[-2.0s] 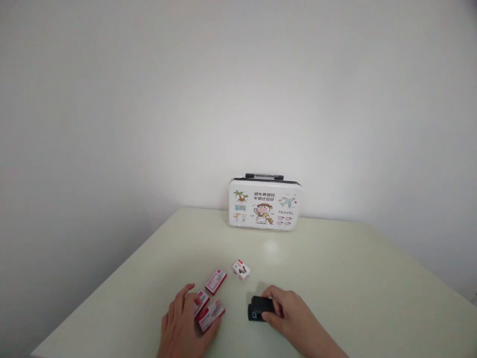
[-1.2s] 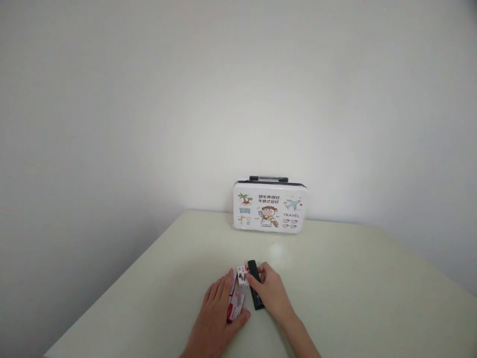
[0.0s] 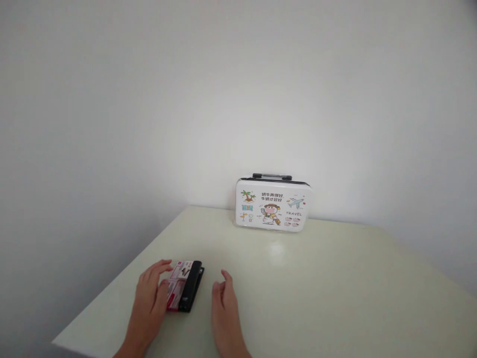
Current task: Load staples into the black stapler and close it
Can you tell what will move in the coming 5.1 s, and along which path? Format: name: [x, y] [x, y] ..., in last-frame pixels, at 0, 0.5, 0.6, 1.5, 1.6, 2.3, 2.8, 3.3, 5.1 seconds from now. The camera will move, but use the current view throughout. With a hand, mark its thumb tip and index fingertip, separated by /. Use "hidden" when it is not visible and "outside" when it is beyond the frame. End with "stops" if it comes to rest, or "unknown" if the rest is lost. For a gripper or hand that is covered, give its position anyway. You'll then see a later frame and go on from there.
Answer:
black stapler: [192, 285] [192, 285] [192, 285] [192, 285] [192, 285] [192, 285] [192, 285] [192, 285] [275, 299]
left hand: [170, 281]/[176, 269] [262, 322]/[261, 292] [262, 323]/[261, 293] unknown
right hand: [218, 281]/[222, 271] [294, 330]/[296, 302] [291, 331]/[291, 303] [291, 331]/[291, 303] [291, 331]/[291, 303] [290, 330]/[291, 302] [290, 330]/[290, 303] [290, 330]/[291, 303] [268, 304]/[260, 291]

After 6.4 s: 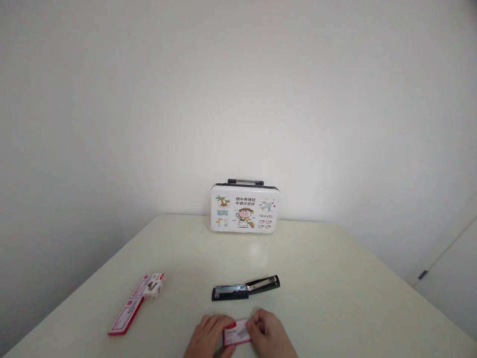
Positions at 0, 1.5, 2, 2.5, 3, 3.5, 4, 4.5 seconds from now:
black stapler: [244, 289] [244, 289] [244, 289] [244, 289] [246, 290] [250, 302] stops
red and white staple box: [238, 332] [237, 331] [236, 330] [248, 326] [250, 339] [225, 341] stops
strip of silver staples: hidden [236, 326] [235, 326] [256, 323] [249, 334] [238, 304] [229, 306] [235, 305]
right hand: [246, 324]/[249, 331] [245, 324]/[237, 328] [245, 326]/[238, 330] [267, 335]/[258, 316] [250, 353]/[245, 332] [240, 306]/[235, 309] [243, 316]/[238, 308] [267, 290]/[264, 284]

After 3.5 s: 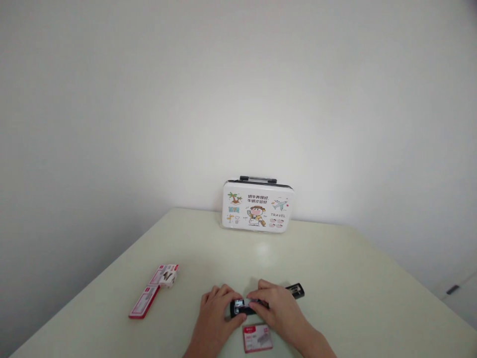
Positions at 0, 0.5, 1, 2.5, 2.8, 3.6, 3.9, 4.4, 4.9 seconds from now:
black stapler: [262, 301] [260, 299] [262, 301] [256, 319] stops
red and white staple box: [144, 300] [144, 300] [144, 300] [144, 300] [167, 318] [242, 333] stops
red and white staple box: [158, 275] [158, 275] [158, 275] [158, 275] [158, 275] [159, 278] [160, 298] [243, 326] [245, 326]
small white printed box: [169, 275] [169, 275] [169, 275] [169, 275] [169, 275] [169, 275] [169, 275] [169, 275] [205, 279]
left hand: [245, 319]/[245, 305] [245, 316]/[244, 303] [246, 317]/[245, 302] [179, 302]/[174, 286] [171, 327]/[168, 298] [176, 275]/[184, 259] [154, 311]/[163, 283] outside/[256, 309] [204, 276]/[204, 275]
right hand: [252, 304]/[248, 306] [255, 314]/[249, 306] [281, 291]/[277, 284] [261, 315]/[262, 304] [261, 315]/[262, 305] [261, 316]/[259, 309] [260, 315]/[259, 311] [261, 316]/[256, 312] outside/[258, 314]

